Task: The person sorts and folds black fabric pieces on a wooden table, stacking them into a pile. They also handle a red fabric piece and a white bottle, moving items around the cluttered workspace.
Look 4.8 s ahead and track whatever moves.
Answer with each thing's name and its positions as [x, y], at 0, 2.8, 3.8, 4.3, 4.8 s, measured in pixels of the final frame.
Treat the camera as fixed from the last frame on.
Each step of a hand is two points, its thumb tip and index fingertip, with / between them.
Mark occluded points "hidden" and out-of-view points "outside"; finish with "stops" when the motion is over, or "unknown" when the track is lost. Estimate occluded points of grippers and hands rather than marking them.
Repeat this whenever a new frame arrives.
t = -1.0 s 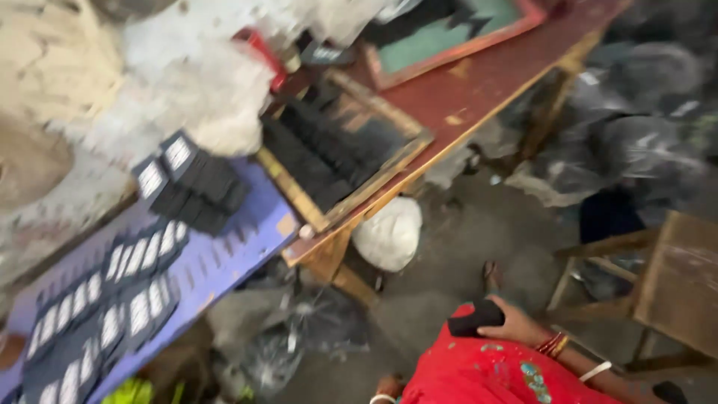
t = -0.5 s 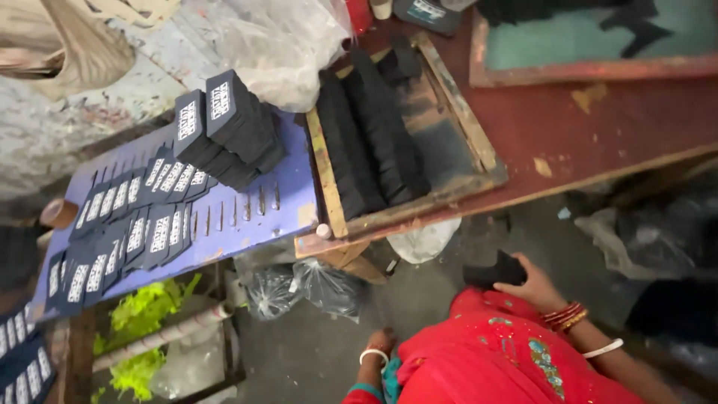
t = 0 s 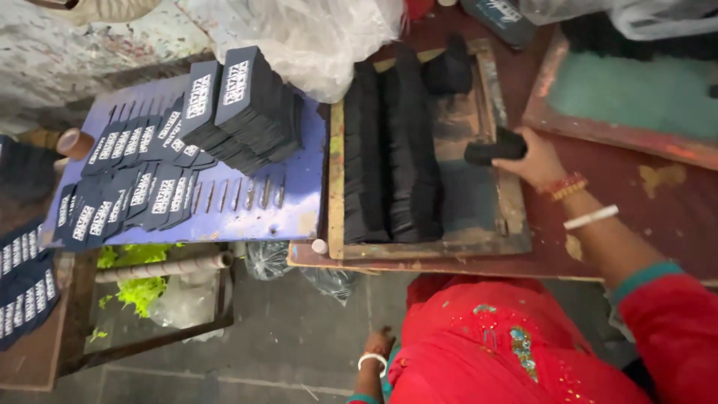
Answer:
small stack of black fabric pieces: [495, 148] [591, 155] stops
clear plastic bag: hidden [667, 52] outside [700, 73] [700, 73]
right hand: [495, 163]/[513, 137] outside outside outside outside

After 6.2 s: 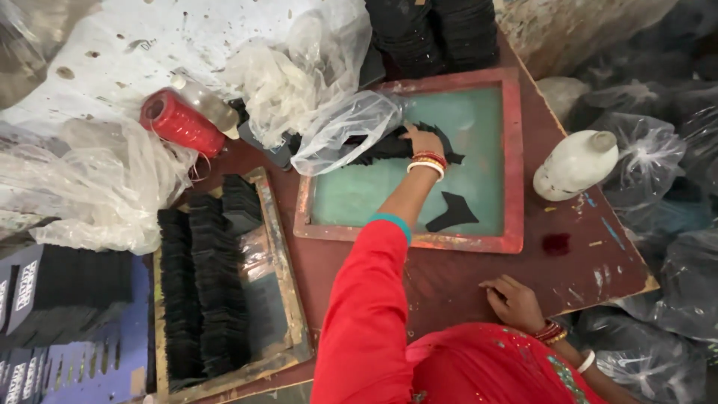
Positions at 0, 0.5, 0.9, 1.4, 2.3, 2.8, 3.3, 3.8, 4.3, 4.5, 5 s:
bunch of black fabric cutouts: [432, 144] [423, 145] [409, 175] [327, 272] [330, 266] [330, 280] [332, 272] [313, 259] [321, 269] [325, 274] [332, 284]
dark red cloth: [555, 244] [555, 244] [555, 244] [555, 244] [555, 244] [555, 244] [555, 244] [555, 244] [555, 244] [521, 226] [512, 221]
left hand: [428, 142]/[419, 139] [408, 138]/[397, 129] [388, 176]/[384, 159] [338, 268]/[325, 244] [366, 260]/[335, 244] [368, 284]/[349, 247] [373, 266]/[348, 236] [370, 260]/[317, 234] [355, 264]/[302, 251] [349, 266]/[298, 257] [341, 270]/[302, 265]
right hand: [490, 292]/[483, 285] [490, 293]/[482, 287] [470, 284]/[465, 278] [380, 283]/[372, 278] [382, 262]/[381, 233] [376, 279]/[357, 233] [367, 279]/[357, 222] [423, 257]/[419, 222] [529, 211]/[525, 203] [538, 214]/[534, 207] [524, 221]/[521, 216]

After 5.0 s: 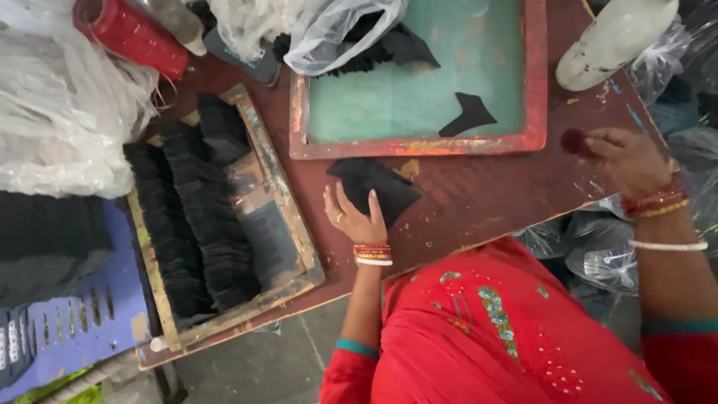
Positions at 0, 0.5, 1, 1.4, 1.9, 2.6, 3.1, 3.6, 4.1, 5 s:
bunch of black fabric cutouts: [376, 187] [428, 208] stops
dark red cloth: [576, 143] [533, 184] [560, 189] [509, 202] [507, 202] [487, 219] [493, 212] [506, 208] [496, 203] [492, 200]
left hand: [378, 190]/[338, 182] [509, 194]/[507, 182] [474, 196]/[476, 193] [486, 197]/[484, 192] [459, 215]/[460, 206] [443, 209]/[450, 200] [478, 218]/[471, 200] [462, 215]/[468, 196] [451, 213]/[430, 188] [466, 199]/[454, 187]
right hand: [587, 146]/[584, 141] [545, 174]/[526, 172] [553, 158]/[545, 162] [524, 172]/[520, 168] [538, 164]/[530, 162] [507, 221]/[493, 188] [506, 185]/[499, 193] [521, 164]/[504, 168] [524, 181]/[510, 158] [508, 177]/[499, 164]

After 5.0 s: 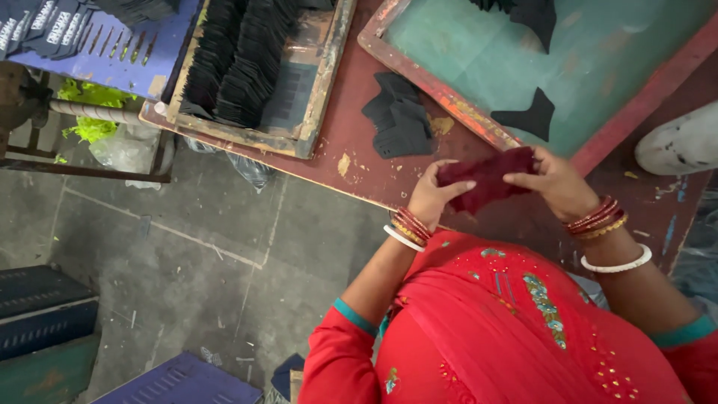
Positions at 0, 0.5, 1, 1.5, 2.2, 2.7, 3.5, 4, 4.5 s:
dark red cloth: [487, 180] [480, 177] [501, 177] [500, 187] [478, 175] [688, 105] [670, 170] outside hidden
white plastic bottle: [679, 143] [679, 143] [679, 143] [679, 143] [679, 143] [673, 137] [640, 115] outside [674, 153]
left hand: [466, 179]/[459, 163] [476, 180]/[460, 165] [463, 173]/[465, 160] [473, 181]/[485, 166] [482, 183]/[475, 178] [634, 172]/[610, 102] [658, 141]/[673, 123] outside [399, 174]/[387, 154]
right hand: [514, 170]/[511, 155] [493, 182]/[499, 163] [509, 179]/[502, 163] [528, 186]/[512, 183] [496, 185]/[499, 170] [701, 118]/[702, 105] [688, 179]/[680, 168] outside unknown

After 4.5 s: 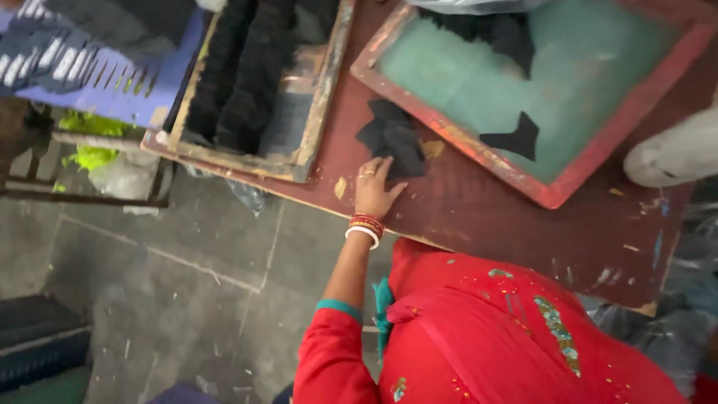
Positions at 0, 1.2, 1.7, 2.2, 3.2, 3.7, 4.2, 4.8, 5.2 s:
dark red cloth: hidden [456, 177] [441, 189] [462, 182] [460, 185] [430, 171] [459, 182] [442, 182] [454, 191]
black fabric cutout: hidden [316, 157] [295, 153] stops
black fabric cutout: hidden [431, 178] [431, 171] [362, 154] [343, 153] stops
black fabric cutout: hidden hidden hidden hidden [428, 170] [428, 175] [371, 147] [357, 151] [357, 151]
left hand: [404, 177]/[391, 157] [375, 187]/[364, 175] [429, 183]/[427, 169] [389, 173]/[376, 152] [405, 185]/[399, 171] [424, 188]/[424, 172] [372, 169]/[372, 165] [435, 193]/[437, 173] [434, 194]/[432, 177]

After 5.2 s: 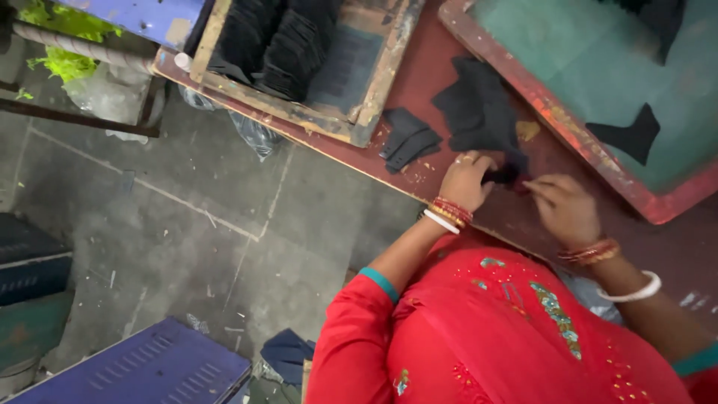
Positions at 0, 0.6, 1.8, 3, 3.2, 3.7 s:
bunch of black fabric cutouts: [477, 107] [477, 107] [477, 107] [494, 119] [484, 118] [484, 118]
dark red cloth: [521, 184] [534, 176] [516, 166] [539, 179] [543, 176] [500, 168]
black fabric cutout: [508, 167] [414, 131] hidden hidden hidden hidden
black fabric cutout: hidden [521, 150] [422, 135] hidden hidden hidden
black fabric cutout: hidden hidden [522, 157] [425, 113] stops
left hand: [489, 182]/[490, 164] [498, 173]/[500, 153] [505, 185]/[502, 165] [521, 159]/[494, 110] [493, 180]/[486, 150] [483, 182]/[485, 159]
right hand: [535, 195]/[526, 185] [547, 183]/[541, 172] [525, 170]/[521, 161] [549, 189]/[548, 179] [547, 187]/[545, 175] [508, 178]/[502, 169]

